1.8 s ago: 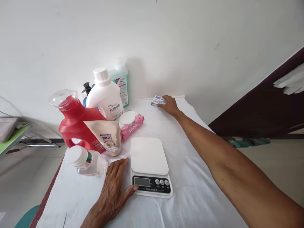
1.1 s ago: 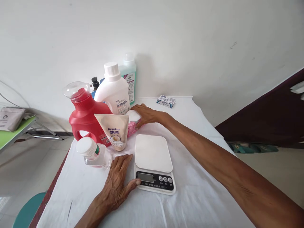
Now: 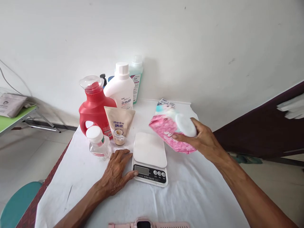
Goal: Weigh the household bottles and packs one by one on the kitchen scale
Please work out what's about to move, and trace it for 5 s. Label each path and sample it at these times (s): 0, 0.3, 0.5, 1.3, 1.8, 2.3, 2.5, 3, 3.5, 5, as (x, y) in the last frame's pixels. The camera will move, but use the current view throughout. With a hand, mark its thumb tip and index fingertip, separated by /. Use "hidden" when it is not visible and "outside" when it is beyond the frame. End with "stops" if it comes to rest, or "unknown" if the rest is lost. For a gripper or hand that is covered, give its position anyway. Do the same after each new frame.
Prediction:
pink wet wipes pack: (174, 131) (151, 146) (152, 145) (152, 145) (152, 145) (150, 142) (150, 142) (190, 121) (190, 118) (177, 105)
beige conditioner tube: (119, 124) (119, 124) (119, 124) (119, 124) (119, 124) (119, 124) (119, 124) (119, 124) (119, 124) (136, 116)
right hand: (171, 134)/(181, 130) (149, 150)/(160, 143) (158, 148)/(162, 129) (184, 147)/(184, 158) (184, 147)/(183, 158) (153, 158)/(160, 127) (152, 152)/(158, 135) (184, 121)/(203, 119) (183, 127)/(197, 117) (126, 120)/(128, 123)

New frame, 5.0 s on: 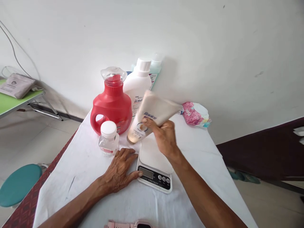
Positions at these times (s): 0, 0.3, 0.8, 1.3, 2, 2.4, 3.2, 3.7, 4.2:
beige conditioner tube: (151, 116) (181, 127) (183, 132) (179, 133) (179, 133) (179, 133) (199, 106) (195, 103) (197, 97)
right hand: (142, 118)/(142, 122) (168, 128)/(170, 135) (166, 136)/(168, 144) (202, 161)/(189, 167) (198, 163)/(189, 169) (171, 161)/(181, 142) (180, 118)/(186, 118) (177, 114)/(187, 115) (176, 112)/(183, 113)

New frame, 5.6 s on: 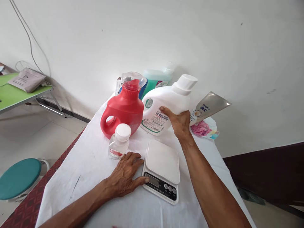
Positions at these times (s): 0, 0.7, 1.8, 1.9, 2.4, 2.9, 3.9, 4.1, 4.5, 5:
large white detergent bottle: (166, 106) (223, 118) (215, 148) (215, 148) (215, 148) (220, 149) (248, 132) (244, 127) (231, 121) (244, 125)
left hand: (149, 180)/(146, 165) (148, 180)/(146, 164) (148, 178)/(148, 163) (147, 178)/(148, 163) (150, 178)/(148, 163) (202, 145)/(176, 121) (254, 118)/(223, 122) (248, 115)/(222, 118) (235, 109)/(216, 110) (238, 131)/(216, 123)
right hand: (160, 108)/(168, 102) (207, 121)/(221, 118) (212, 185)/(200, 185) (204, 184)/(194, 186) (202, 184)/(193, 185) (206, 186)/(199, 188) (203, 184)/(201, 189) (203, 183)/(200, 188) (200, 182)/(194, 184) (201, 182)/(197, 187)

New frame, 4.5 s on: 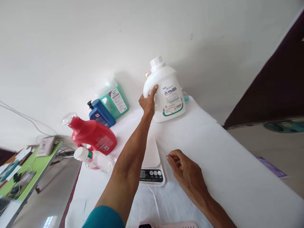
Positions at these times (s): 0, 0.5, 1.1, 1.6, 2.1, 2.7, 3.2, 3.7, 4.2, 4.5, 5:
small clear bottle with white cap: (96, 160) (96, 160) (96, 160) (96, 160) (96, 160) (98, 152) (132, 137) stops
left hand: (156, 85)/(152, 91) (169, 98)/(155, 101) (168, 106)/(153, 102) (157, 124)/(140, 108) (86, 165)/(67, 157) (107, 155)/(96, 148) (142, 145)/(130, 136) (106, 157)/(110, 152) (105, 159)/(111, 158) (108, 159)/(113, 157) (142, 155)/(133, 137)

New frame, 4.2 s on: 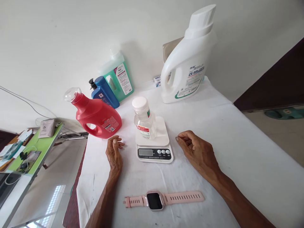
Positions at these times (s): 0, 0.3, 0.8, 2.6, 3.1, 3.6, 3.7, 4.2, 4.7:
small clear bottle with white cap: (145, 120) (145, 120) (143, 119) (150, 71) stops
red detergent bottle: (97, 117) (97, 117) (97, 117) (97, 117) (97, 120) (96, 121) (96, 123) (124, 115) (140, 117)
left hand: (114, 139)/(118, 138) (117, 139)/(120, 137) (154, 134)/(145, 117) (130, 116)/(120, 102) (81, 126)/(82, 123) (87, 123)/(85, 135) (85, 125)/(83, 138) (107, 121)/(102, 134) (125, 121)/(122, 132)

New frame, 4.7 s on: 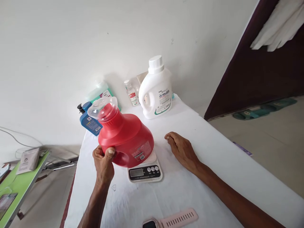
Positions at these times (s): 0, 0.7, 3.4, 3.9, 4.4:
left hand: (110, 145)/(110, 156) (102, 160)/(109, 160) outside outside unknown

